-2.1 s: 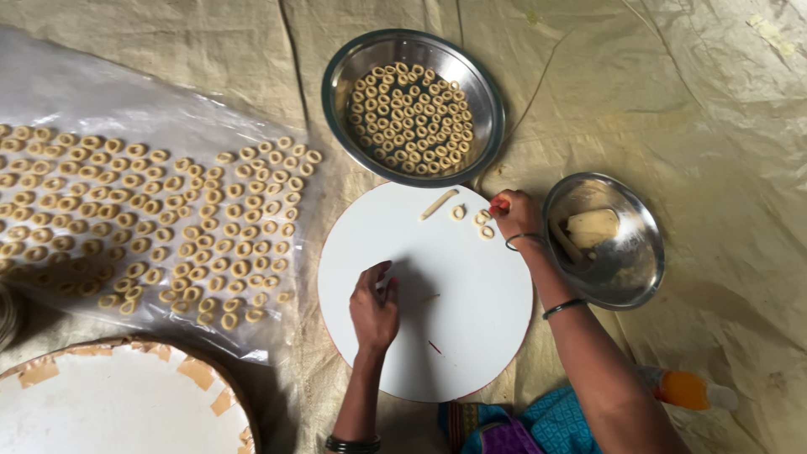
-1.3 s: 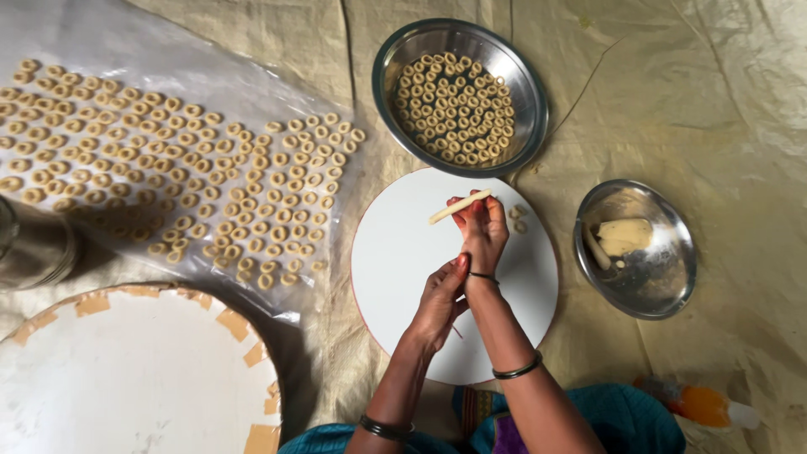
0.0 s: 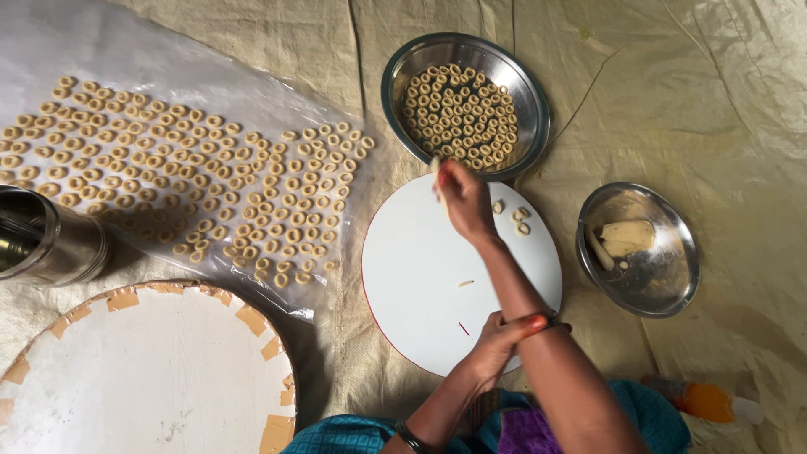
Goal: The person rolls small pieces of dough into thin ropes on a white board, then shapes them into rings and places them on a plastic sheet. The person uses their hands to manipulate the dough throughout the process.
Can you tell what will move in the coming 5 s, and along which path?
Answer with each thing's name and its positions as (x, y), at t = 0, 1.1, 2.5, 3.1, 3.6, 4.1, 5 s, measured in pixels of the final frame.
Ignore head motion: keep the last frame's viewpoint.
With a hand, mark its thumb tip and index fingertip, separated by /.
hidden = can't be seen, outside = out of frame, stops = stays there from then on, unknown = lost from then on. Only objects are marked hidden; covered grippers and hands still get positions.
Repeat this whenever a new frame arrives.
pale dough rope: (436, 170) (438, 257) hidden hidden hidden hidden hidden
left hand: (533, 319)/(530, 313) (433, 272)/(430, 261) (387, 249)/(424, 228) (381, 250)/(428, 224) (370, 257)/(418, 223) (392, 266)/(425, 228) (375, 254)/(431, 226)
right hand: (445, 179)/(440, 178) (471, 266)/(468, 257) (396, 250)/(397, 210) (411, 220)/(415, 185) (390, 338)/(365, 279) (385, 252)/(432, 221) (418, 310)/(406, 249)

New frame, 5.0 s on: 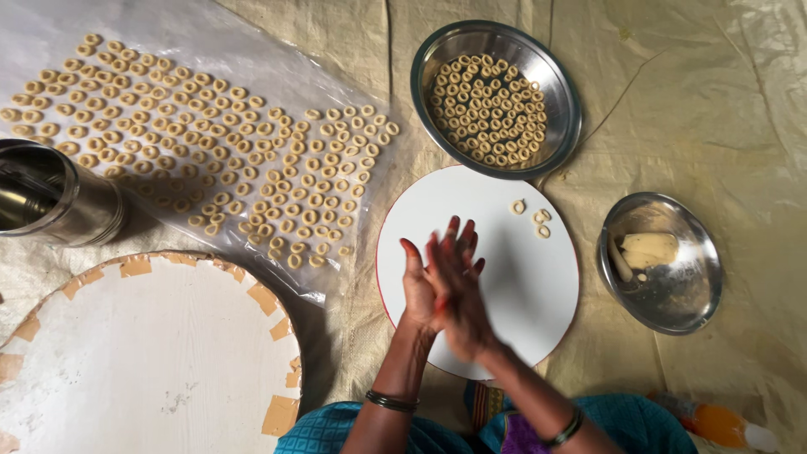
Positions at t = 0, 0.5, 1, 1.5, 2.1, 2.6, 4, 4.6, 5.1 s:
left hand: (398, 243)/(456, 220) (407, 254)/(460, 231) (423, 257)/(469, 232) (441, 249)/(494, 244) (389, 233)/(409, 224) (386, 235)/(396, 228) stops
right hand: (441, 304)/(431, 241) (419, 260)/(464, 236) (423, 255)/(428, 210) (484, 242)/(482, 199) (464, 271)/(468, 255) (441, 212)/(453, 181) (443, 240)/(460, 200) (443, 240)/(461, 202) (448, 256)/(461, 214)

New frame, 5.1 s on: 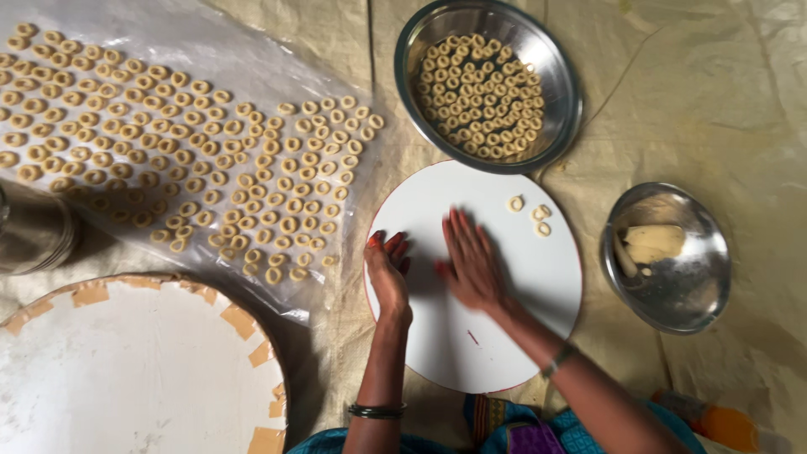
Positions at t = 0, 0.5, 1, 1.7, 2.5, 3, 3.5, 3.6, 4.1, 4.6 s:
pale dough rope: hidden hidden hidden hidden (491, 260) (495, 274) (477, 253) (475, 260) (468, 292) (458, 269)
right hand: (436, 264)/(450, 219) (444, 285)/(455, 243) (430, 232)/(435, 194) (421, 211)/(438, 167) (427, 273)/(422, 230) (431, 285)/(432, 244) (400, 236)/(403, 196) (408, 205)/(409, 170) (472, 274)/(474, 234) (443, 233)/(444, 191)

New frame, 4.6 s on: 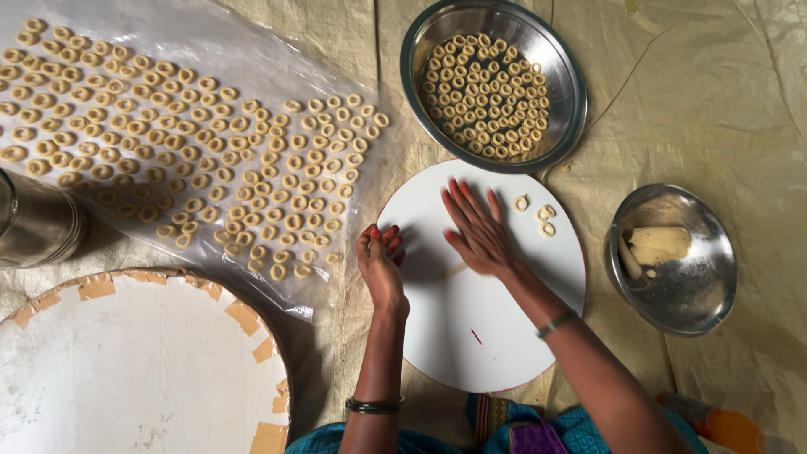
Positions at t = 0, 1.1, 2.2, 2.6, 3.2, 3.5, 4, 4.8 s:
pale dough rope: (462, 267) hidden (466, 238) (484, 254) (455, 235) (483, 264) (433, 256) (450, 257)
left hand: (372, 229)/(378, 226) (365, 224)/(375, 217) (354, 228)/(366, 218) (356, 225)/(367, 216) (349, 228)/(358, 217) (354, 225)/(366, 216) (346, 230)/(355, 220) (343, 229)/(354, 217)
right hand: (447, 231)/(449, 189) (449, 287)/(442, 248) (398, 212)/(403, 176) (417, 276)/(413, 236) (381, 215)/(384, 176) (415, 286)/(415, 248) (408, 199)/(407, 167) (472, 207)/(461, 178)

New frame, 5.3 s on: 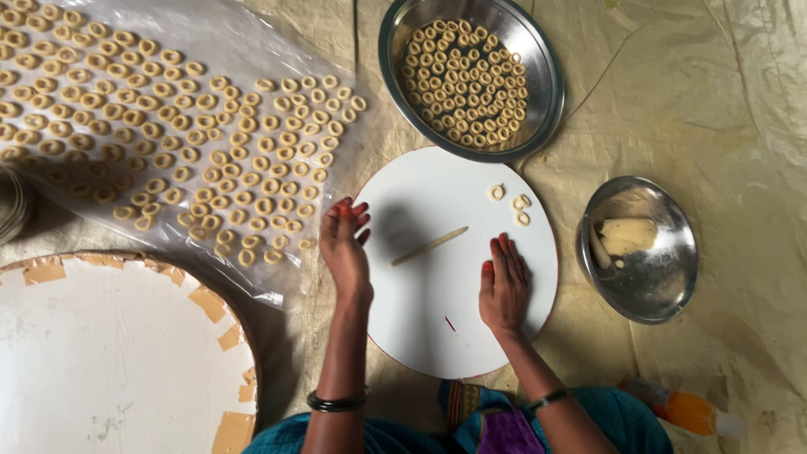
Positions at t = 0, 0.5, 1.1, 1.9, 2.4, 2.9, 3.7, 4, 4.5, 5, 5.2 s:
pale dough rope: (430, 246) (430, 246) (430, 246) (430, 246) (430, 246) (417, 249) (450, 249) (433, 225) (452, 253) (411, 239) (426, 261)
left hand: (342, 207)/(349, 200) (311, 238)/(326, 223) (375, 366)/(377, 306) (364, 280)/(360, 251) (332, 242)/(345, 229) (309, 225)/(321, 213) (308, 212)/(323, 204) (313, 209)/(329, 200) stops
right hand: (488, 263)/(494, 241) (487, 262)/(495, 240) (482, 263)/(490, 241) (481, 262)/(490, 241) (482, 261)/(493, 239) (418, 253)/(421, 214) (379, 277)/(382, 231) (356, 220)/(351, 175) (382, 279)/(378, 239) (394, 196)/(395, 159) (422, 243)/(418, 205)

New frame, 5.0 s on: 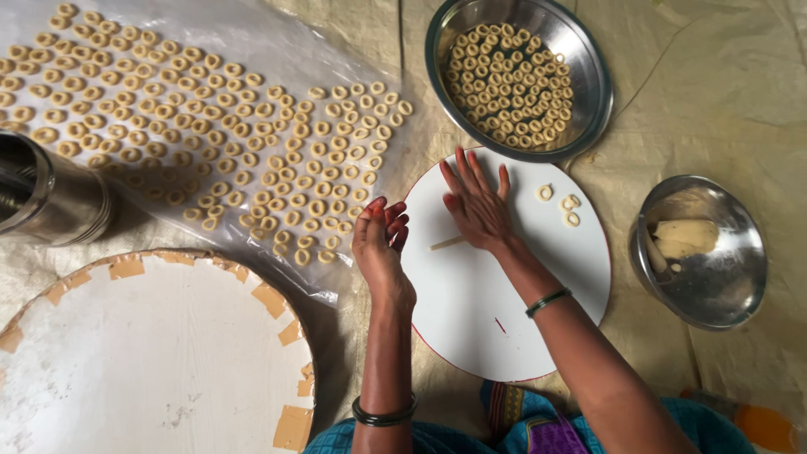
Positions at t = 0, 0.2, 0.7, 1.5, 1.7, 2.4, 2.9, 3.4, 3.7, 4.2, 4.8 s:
pale dough rope: (459, 240) (473, 261) (464, 237) (466, 237) (475, 253) (475, 246) (494, 250) (494, 253) (509, 252) (501, 242) (482, 238)
left hand: (376, 210)/(386, 203) (375, 208)/(386, 203) (372, 209)/(381, 202) (368, 210)/(375, 203) (369, 211)/(375, 204) (369, 212)/(373, 204) (369, 205)/(373, 198) (367, 202)/(372, 196) (364, 201)/(370, 196) (360, 203)/(367, 197) (356, 208)/(361, 200)
right hand: (443, 198)/(443, 162) (470, 244)/(466, 206) (444, 193)/(446, 155) (449, 194)/(451, 156) (468, 221)/(467, 183) (465, 208)/(462, 174) (448, 235)/(443, 199) (452, 242)/(446, 204) (440, 259)/(435, 220) (421, 238)/(418, 199) (399, 218)/(399, 178)

